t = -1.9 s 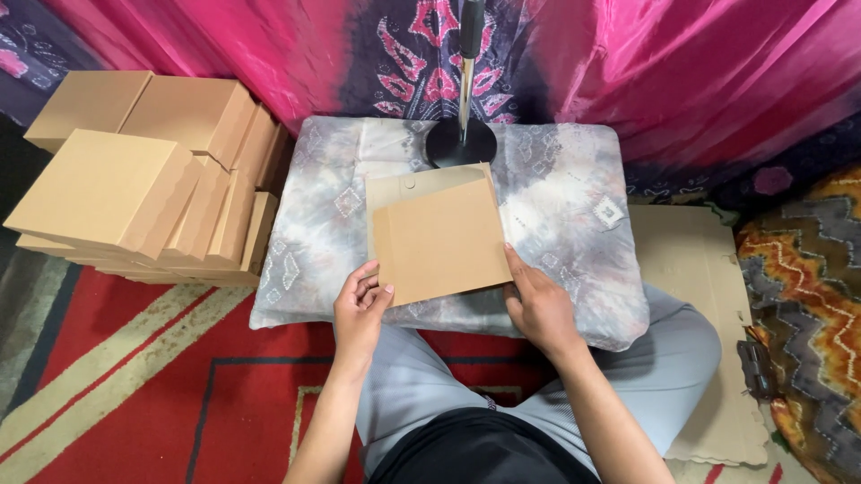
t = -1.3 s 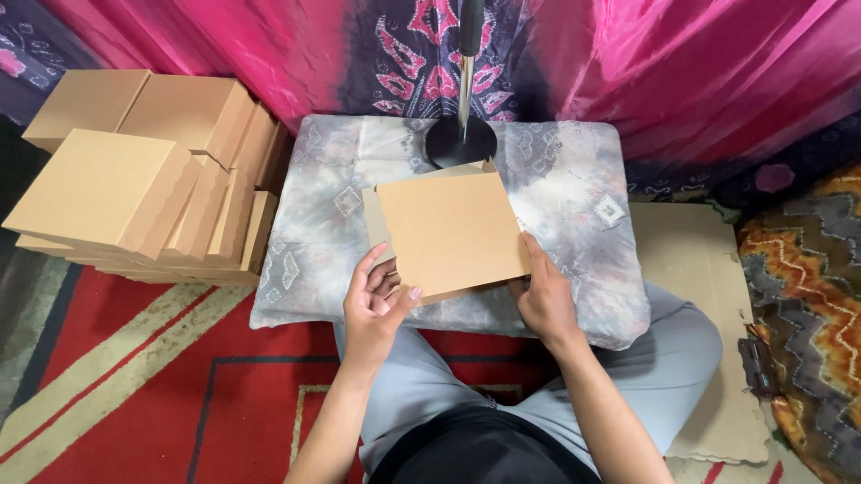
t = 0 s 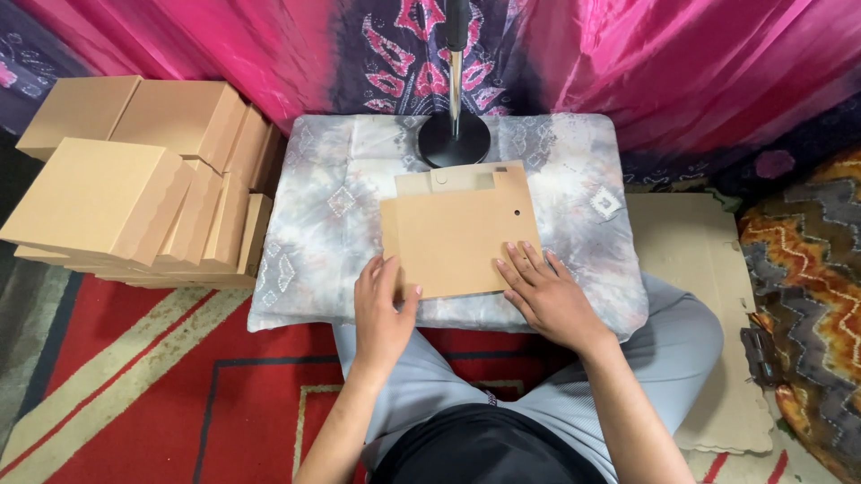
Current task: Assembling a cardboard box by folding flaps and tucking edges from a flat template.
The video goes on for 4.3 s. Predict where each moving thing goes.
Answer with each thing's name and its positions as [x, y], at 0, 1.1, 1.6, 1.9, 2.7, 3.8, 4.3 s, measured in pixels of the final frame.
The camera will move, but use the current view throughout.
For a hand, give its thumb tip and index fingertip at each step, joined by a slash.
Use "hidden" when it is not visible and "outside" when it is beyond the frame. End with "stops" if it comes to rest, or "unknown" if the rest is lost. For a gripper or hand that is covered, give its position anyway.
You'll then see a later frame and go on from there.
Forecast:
brown cardboard box template: [460, 238] [464, 224] [513, 201] [543, 200] [480, 212] [455, 243] [439, 251]
left hand: [415, 286]/[397, 258] [438, 263]/[454, 242] [504, 227]/[478, 178] [522, 191]/[505, 155] [473, 155]/[505, 160] [486, 167]/[470, 185] [453, 202]/[442, 208]
right hand: [505, 295]/[495, 264] [531, 278]/[533, 240] [580, 254]/[582, 235] [578, 257]/[581, 238] [550, 263]/[543, 226] [539, 261]/[517, 221] [526, 271]/[496, 254]

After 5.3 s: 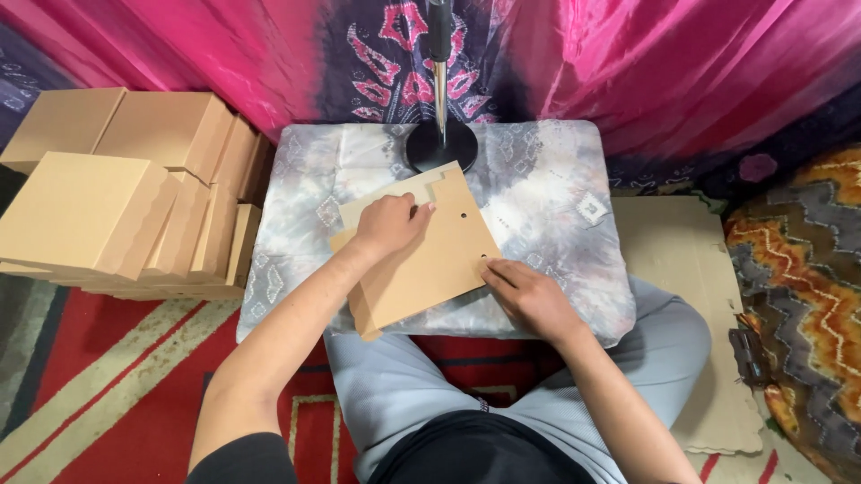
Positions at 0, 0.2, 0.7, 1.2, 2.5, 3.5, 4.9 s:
brown cardboard box template: [418, 250] [421, 248] [432, 248] [444, 236] [433, 235] [423, 234] [423, 246]
left hand: [429, 209]/[410, 216] [431, 202]/[416, 216] [444, 192]/[436, 178] [447, 172]/[449, 160] [435, 183]/[440, 176] [466, 299]/[472, 258] [402, 207]/[382, 219]
right hand: [494, 285]/[483, 275] [496, 279]/[493, 271] [517, 271]/[509, 249] [518, 269]/[507, 248] [522, 269]/[506, 243] [485, 292]/[472, 262] [486, 298]/[470, 280]

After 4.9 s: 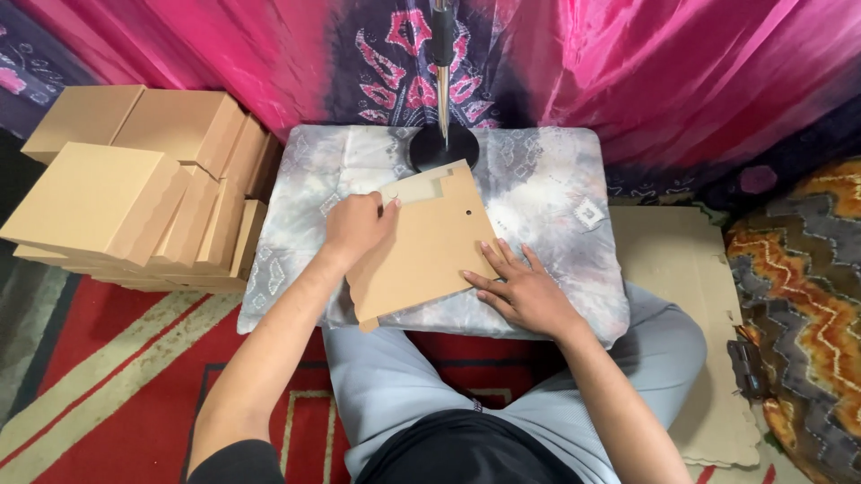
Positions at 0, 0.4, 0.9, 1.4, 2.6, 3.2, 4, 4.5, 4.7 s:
left hand: [399, 207]/[380, 218] [389, 199]/[370, 212] [389, 203]/[367, 217] [394, 234]/[382, 224] [369, 311]/[377, 291] [362, 296]/[371, 286] [331, 272]/[337, 273] [332, 274]/[330, 256] [344, 267]/[333, 238]
right hand: [477, 297]/[462, 279] [477, 297]/[461, 280] [477, 297]/[461, 279] [476, 299]/[460, 280] [468, 303]/[453, 281] [470, 304]/[456, 281] [461, 325]/[447, 305] [428, 309]/[425, 301] [420, 308]/[396, 290]

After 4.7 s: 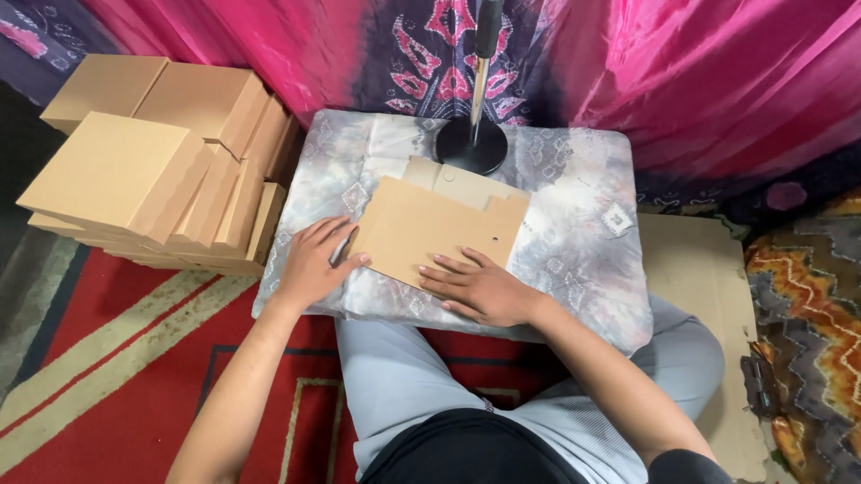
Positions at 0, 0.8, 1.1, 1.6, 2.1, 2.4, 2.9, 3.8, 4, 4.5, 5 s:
brown cardboard box template: [439, 229] [440, 231] [435, 232] [407, 204] [390, 197] stops
left hand: [366, 257]/[357, 227] [400, 211]/[383, 180] [409, 200]/[379, 171] [369, 183]/[349, 162] [387, 178]/[385, 149] [380, 172]/[374, 162] [361, 165]/[341, 165] [362, 167]/[357, 141] stops
right hand: [443, 305]/[419, 285] [442, 335]/[417, 299] [450, 342]/[423, 307] [434, 311]/[411, 274] [407, 303]/[380, 273] [407, 289]/[381, 262] [405, 286]/[380, 262] [340, 292]/[309, 271] [349, 291]/[316, 270] [404, 298]/[370, 272] [395, 322]/[352, 285]

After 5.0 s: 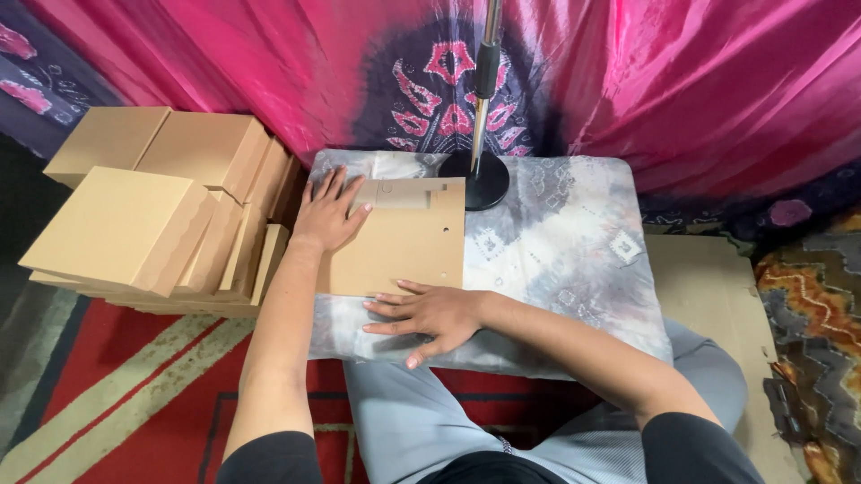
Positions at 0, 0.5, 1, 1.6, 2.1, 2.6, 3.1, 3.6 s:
right hand: [409, 369]/[363, 332] [412, 371]/[363, 330] [383, 344]/[343, 308] [388, 294]/[367, 276] [471, 276]/[447, 255] [463, 272]/[439, 260] [438, 265]/[424, 257] [438, 227]/[439, 214]

